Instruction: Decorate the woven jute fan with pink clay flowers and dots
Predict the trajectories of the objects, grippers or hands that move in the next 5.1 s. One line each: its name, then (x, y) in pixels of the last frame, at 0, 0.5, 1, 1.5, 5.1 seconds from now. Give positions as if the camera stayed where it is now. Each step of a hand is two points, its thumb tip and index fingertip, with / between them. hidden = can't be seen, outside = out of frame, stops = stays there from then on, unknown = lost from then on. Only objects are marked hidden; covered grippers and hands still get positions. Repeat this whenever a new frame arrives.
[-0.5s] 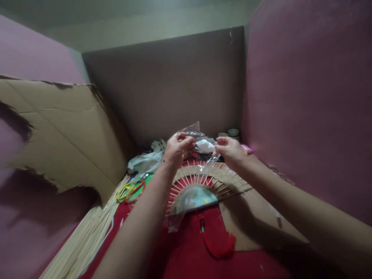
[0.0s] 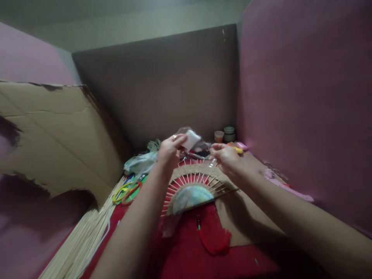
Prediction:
white clay packet: (191, 139) (210, 105) (205, 129) (201, 144) (201, 144)
clear plastic bag: (195, 155) (194, 168) (193, 185) (190, 198) hidden
left hand: (191, 138)/(186, 136) (225, 113)/(237, 104) (217, 143)/(212, 138) (165, 206)/(175, 187) unknown

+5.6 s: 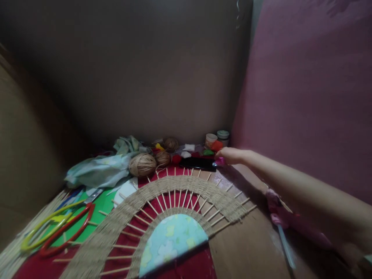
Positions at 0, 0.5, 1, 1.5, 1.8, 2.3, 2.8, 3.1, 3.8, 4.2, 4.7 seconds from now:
bright pink clay packet: (215, 158) (208, 151) (181, 213) (184, 221) (183, 223) (185, 219) (181, 213) (186, 219) (185, 215) (181, 219) (186, 224)

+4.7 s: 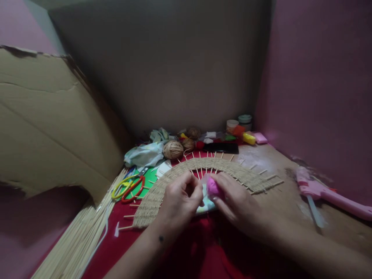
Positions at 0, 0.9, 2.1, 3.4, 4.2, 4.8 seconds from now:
left hand: (201, 188)/(199, 193) (205, 188)/(209, 188) (202, 180)/(200, 184) (196, 176)/(196, 169) (189, 167)/(191, 176) (192, 177)/(190, 180)

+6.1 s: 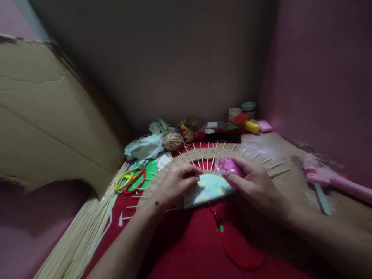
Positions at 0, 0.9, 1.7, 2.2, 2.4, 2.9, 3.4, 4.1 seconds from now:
bright pink clay packet: (228, 167) (224, 171) (222, 177) (218, 183) (217, 183) (220, 180) stops
left hand: (201, 178)/(204, 176) (201, 180)/(202, 188) (206, 176)/(206, 176) (211, 182)/(217, 179) (210, 181)/(213, 182) (196, 165)/(192, 172) (197, 165)/(200, 166) (201, 168)/(199, 169)
right hand: (223, 170)/(219, 167) (219, 176)/(217, 175) (217, 183)/(209, 171) (216, 190)/(207, 184) (215, 188)/(207, 184) (216, 183)/(210, 181) (217, 183)/(212, 182) (217, 184)/(211, 176)

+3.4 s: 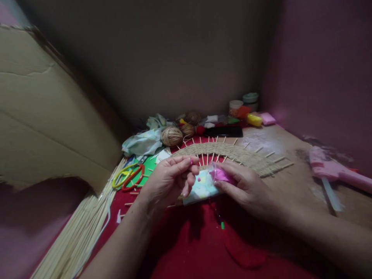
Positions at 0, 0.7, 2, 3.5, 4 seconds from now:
left hand: (195, 161)/(199, 162) (200, 163)/(198, 165) (205, 171)/(206, 170) (197, 166)/(202, 165) (190, 157)/(193, 166)
right hand: (217, 180)/(212, 178) (218, 180)/(210, 172) (217, 181)/(210, 175) (217, 180)/(209, 176) (218, 180)/(209, 170)

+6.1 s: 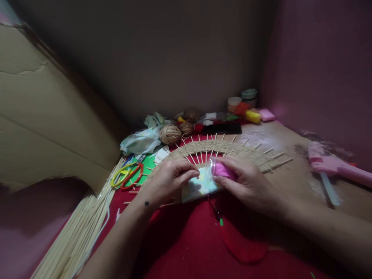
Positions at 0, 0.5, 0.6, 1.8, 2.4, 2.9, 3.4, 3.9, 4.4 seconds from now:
bright pink clay packet: (221, 170) (222, 169) (221, 169) (219, 170) (217, 178) (220, 170) (219, 171) (218, 174) (217, 176)
left hand: (199, 174)/(200, 178) (203, 175)/(205, 177) (207, 176)/(205, 180) (206, 172)/(210, 170) (211, 176)/(214, 177) (188, 157)/(185, 161) (194, 161)/(196, 154) (206, 173)/(209, 171) (207, 177)/(206, 182)
right hand: (217, 174)/(208, 162) (218, 173)/(209, 160) (218, 172)/(209, 160) (216, 174)/(206, 163) (214, 182)/(203, 175) (216, 173)/(209, 170) (216, 175)/(207, 170) (215, 177)/(206, 169) (215, 179)/(205, 171)

